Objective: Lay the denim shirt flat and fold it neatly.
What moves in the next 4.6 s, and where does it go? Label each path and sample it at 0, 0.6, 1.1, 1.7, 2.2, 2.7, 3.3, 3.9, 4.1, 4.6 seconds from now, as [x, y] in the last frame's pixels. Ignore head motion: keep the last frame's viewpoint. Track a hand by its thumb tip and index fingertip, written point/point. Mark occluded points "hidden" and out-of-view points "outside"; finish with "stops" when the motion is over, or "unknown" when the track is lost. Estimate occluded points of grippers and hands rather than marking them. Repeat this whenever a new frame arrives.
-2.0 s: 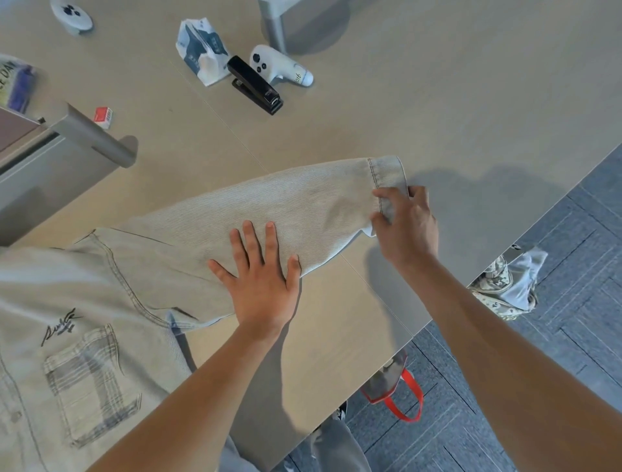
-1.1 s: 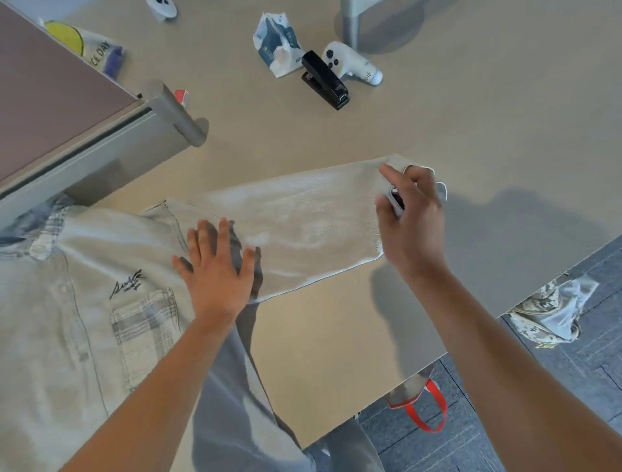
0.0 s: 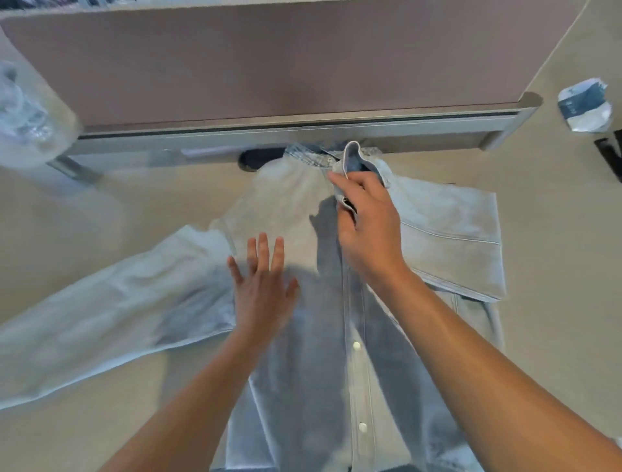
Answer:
light denim shirt: [345, 311] [345, 306] [359, 303] [359, 303] [359, 303] [359, 303] [359, 303] [359, 303] [359, 303] [294, 280]
left hand: [292, 281]/[276, 242] [232, 263]/[206, 233] [322, 246]/[309, 218] [345, 227]/[321, 201] [340, 264]/[310, 239] [344, 280]/[312, 256] [220, 326]/[201, 297] [14, 385]/outside [14, 375]/outside [28, 362]/outside
right hand: [345, 208]/[331, 174] [295, 250]/[295, 236] [362, 242]/[376, 217] [391, 220]/[410, 196] [387, 251]/[403, 222] [389, 262]/[404, 231] [253, 286]/[260, 251] [98, 337]/[111, 297] stops

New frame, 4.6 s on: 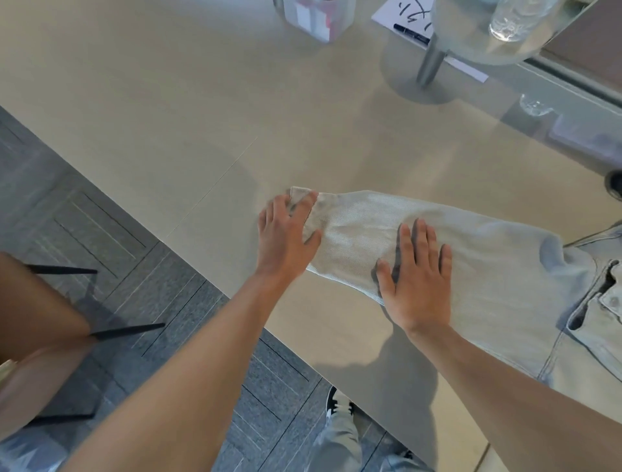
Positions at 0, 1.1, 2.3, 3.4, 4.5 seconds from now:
light denim shirt: [569, 341] outside outside outside outside
left hand: [318, 233]/[310, 194] outside outside outside/[602, 471] outside
right hand: [387, 258]/[411, 227] outside outside outside outside

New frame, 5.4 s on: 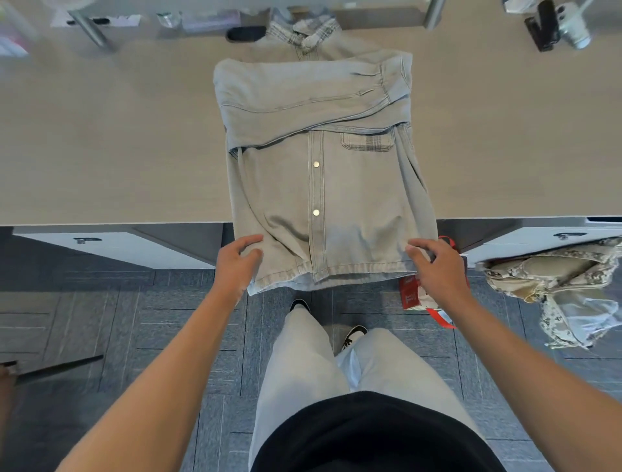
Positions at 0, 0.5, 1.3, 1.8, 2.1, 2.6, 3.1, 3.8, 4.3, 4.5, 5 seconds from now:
light denim shirt: [319, 156] [322, 180] [322, 127] [332, 160] [333, 181] [333, 181] [333, 181] [333, 181] [333, 181] [334, 185] [340, 181]
left hand: [257, 252]/[263, 238] [256, 235]/[259, 216] [221, 8]/[223, 2] [247, 14]/[253, 17] [300, 60]/[291, 49] [295, 78]/[278, 61] [337, 87]/[322, 70] [384, 113]/[368, 94] [379, 125]/[366, 104] [378, 126]/[366, 104] [382, 123]/[366, 103]
right hand: [410, 245]/[408, 243] [455, 218]/[445, 222] outside [363, 26]/[374, 30] [337, 59]/[350, 53] [332, 75]/[347, 58] [378, 86]/[394, 70] [429, 120]/[451, 104] [433, 119]/[477, 101] [435, 116]/[472, 97] [442, 101]/[460, 72]

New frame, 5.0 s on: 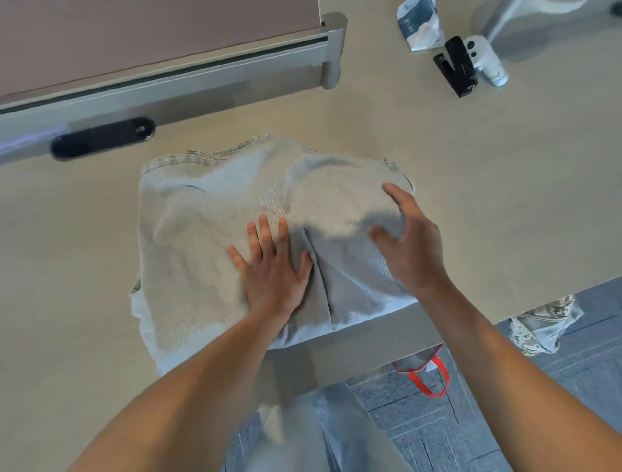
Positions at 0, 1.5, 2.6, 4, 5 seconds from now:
light denim shirt: [277, 248] [240, 242] [238, 264] [286, 256] [287, 257]
left hand: [305, 250]/[279, 221] [59, 317]/[45, 287] [184, 306]/[154, 281] [225, 275]/[206, 242] [166, 267]/[137, 234]
right hand: [374, 228]/[387, 187] [170, 303]/[186, 268] [164, 226]/[156, 193] [249, 253]/[263, 219] [236, 263]/[259, 233]

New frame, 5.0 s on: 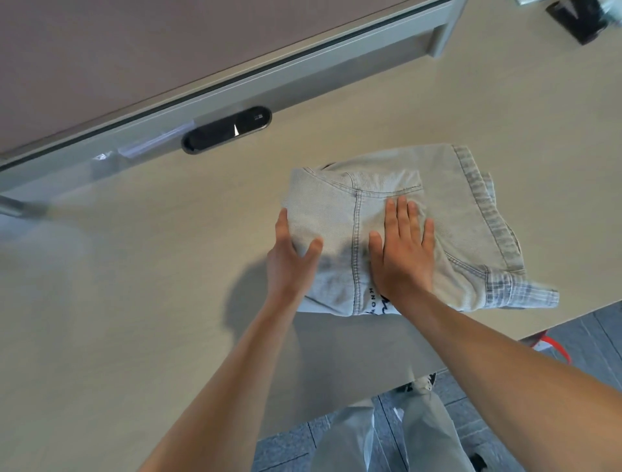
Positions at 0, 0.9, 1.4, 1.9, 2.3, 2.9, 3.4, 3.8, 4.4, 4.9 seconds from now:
light denim shirt: [394, 234] [440, 235] [474, 233] [480, 237] stops
left hand: [317, 238]/[283, 210] [456, 218]/[449, 145] [585, 221]/[567, 205] [598, 257]/[543, 226] [559, 270]/[537, 237] [486, 209]/[487, 175] [521, 204]/[540, 173] [516, 200]/[520, 176] [497, 260]/[456, 224] [479, 251]/[434, 221]
right hand: [378, 232]/[398, 201] [494, 262]/[503, 231] [594, 280]/[586, 259] [588, 285]/[577, 265] [614, 294]/[596, 276] [517, 245]/[537, 212] [518, 250]/[532, 222] [518, 263]/[537, 239] [505, 187]/[506, 161] [508, 204]/[542, 177]

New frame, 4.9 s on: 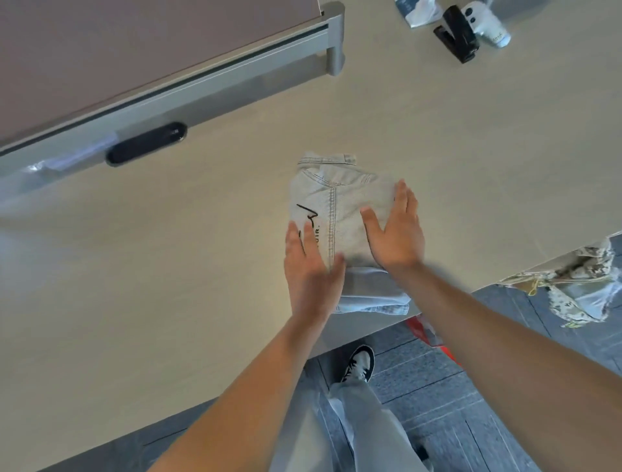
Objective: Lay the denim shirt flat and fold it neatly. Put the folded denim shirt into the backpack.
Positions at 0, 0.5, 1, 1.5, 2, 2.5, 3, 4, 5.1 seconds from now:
light denim shirt: [345, 238] [343, 239] [386, 256] outside outside outside outside outside outside
left hand: [336, 249]/[303, 223] [326, 240]/[306, 203] [362, 268]/[361, 204] [596, 421]/outside outside outside outside outside outside
right hand: [367, 207]/[401, 183] [354, 237]/[384, 233] [399, 273]/[406, 282] outside outside outside outside outside outside

